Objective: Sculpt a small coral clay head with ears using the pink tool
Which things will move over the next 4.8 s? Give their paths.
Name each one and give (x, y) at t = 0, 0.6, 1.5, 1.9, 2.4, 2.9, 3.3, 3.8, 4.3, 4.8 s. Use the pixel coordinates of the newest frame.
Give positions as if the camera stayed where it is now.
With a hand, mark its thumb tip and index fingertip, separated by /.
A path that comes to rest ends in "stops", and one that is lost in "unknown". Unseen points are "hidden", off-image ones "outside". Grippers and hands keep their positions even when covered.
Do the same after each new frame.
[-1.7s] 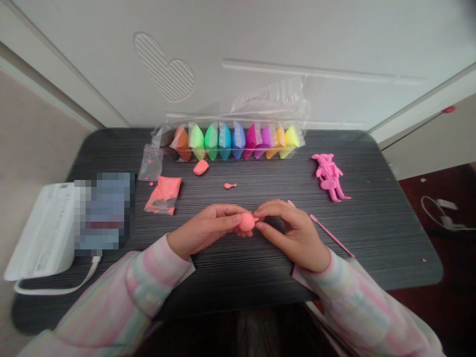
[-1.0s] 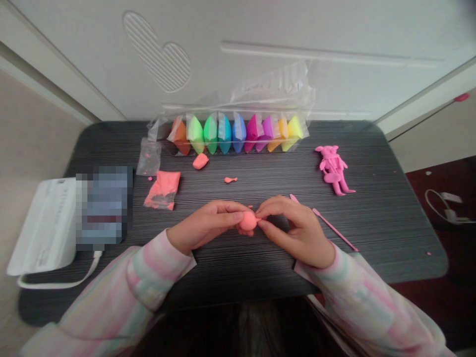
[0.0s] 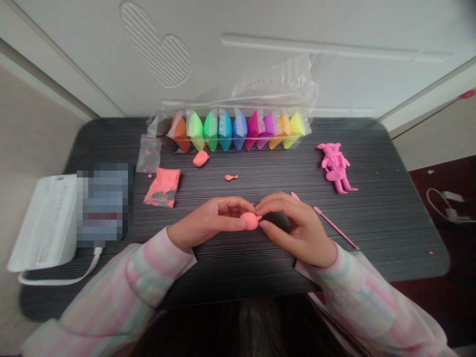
left hand: (250, 226)/(258, 216) (250, 227)/(259, 216) (250, 227)/(258, 215) (248, 219)/(259, 214) (247, 215)/(258, 216) (249, 217)/(258, 218) (249, 219)/(259, 218) (249, 218)/(258, 218) (252, 220)/(260, 214) (252, 223)/(259, 214)

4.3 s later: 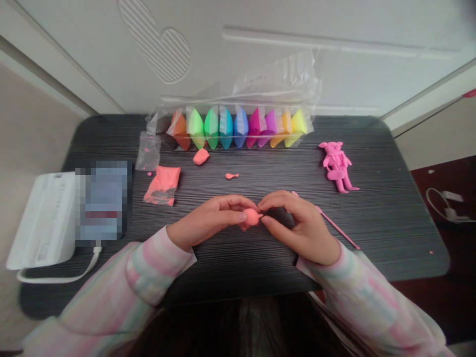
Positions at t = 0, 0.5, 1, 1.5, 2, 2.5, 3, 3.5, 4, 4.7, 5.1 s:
coral clay ball head: (251, 217) (251, 218) (251, 216) (251, 216) (250, 215) (234, 191) (238, 192) (243, 197) (246, 201) stops
tiny coral clay ear piece: (252, 203) (252, 203) (252, 203) (252, 203) (252, 203) (252, 203) (252, 202) (257, 184) (255, 190) (252, 194) (252, 195)
left hand: (252, 219)/(261, 213) (253, 222)/(260, 213) (252, 222)/(260, 212) (252, 221)/(259, 211) (252, 222)/(259, 210) (228, 189)/(242, 185) (232, 193)/(241, 182) (238, 197)/(245, 187) (242, 204)/(247, 190) (243, 205)/(250, 193) (244, 206)/(250, 194)
right hand: (266, 221)/(259, 212) (264, 222)/(259, 220) (265, 221)/(259, 217) (265, 220)/(258, 216) (266, 219)/(260, 216) (277, 198)/(272, 193) (258, 204)/(254, 204) (261, 189)/(260, 185) (259, 194)/(255, 190) (257, 199)/(253, 198) (258, 199)/(250, 191)

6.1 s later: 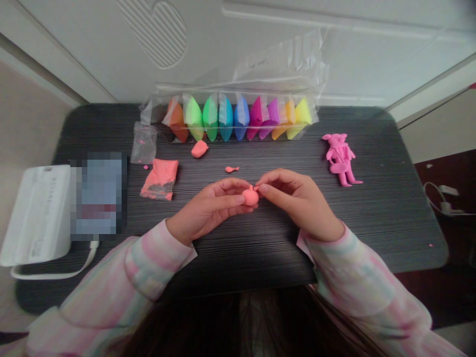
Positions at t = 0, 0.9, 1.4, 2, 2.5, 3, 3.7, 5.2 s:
coral clay ball head: (251, 197) (250, 198) (248, 199) (248, 200) (249, 199) (249, 196) (246, 189) (247, 191)

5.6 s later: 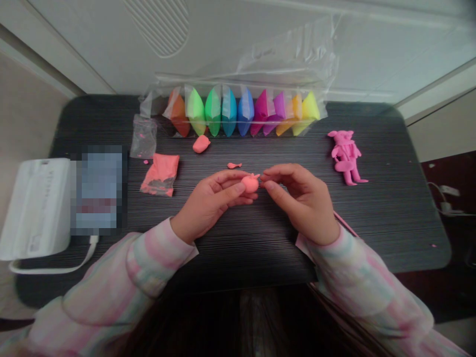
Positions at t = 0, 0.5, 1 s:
right hand: (269, 187)/(264, 175) (267, 189)/(258, 179) (346, 178)/(341, 162)

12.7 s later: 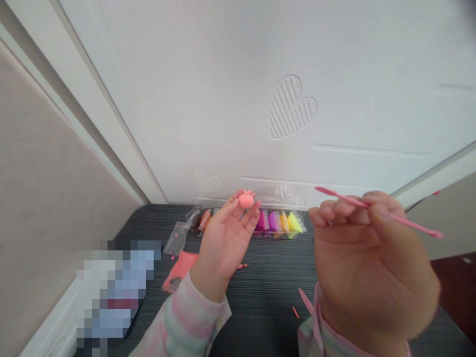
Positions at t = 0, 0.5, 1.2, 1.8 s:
coral clay ball head: (246, 200) (250, 202) (248, 202) (220, 211)
left hand: (240, 202)/(243, 192) (244, 204)/(248, 195) (240, 203)/(243, 194) (197, 202)/(223, 195)

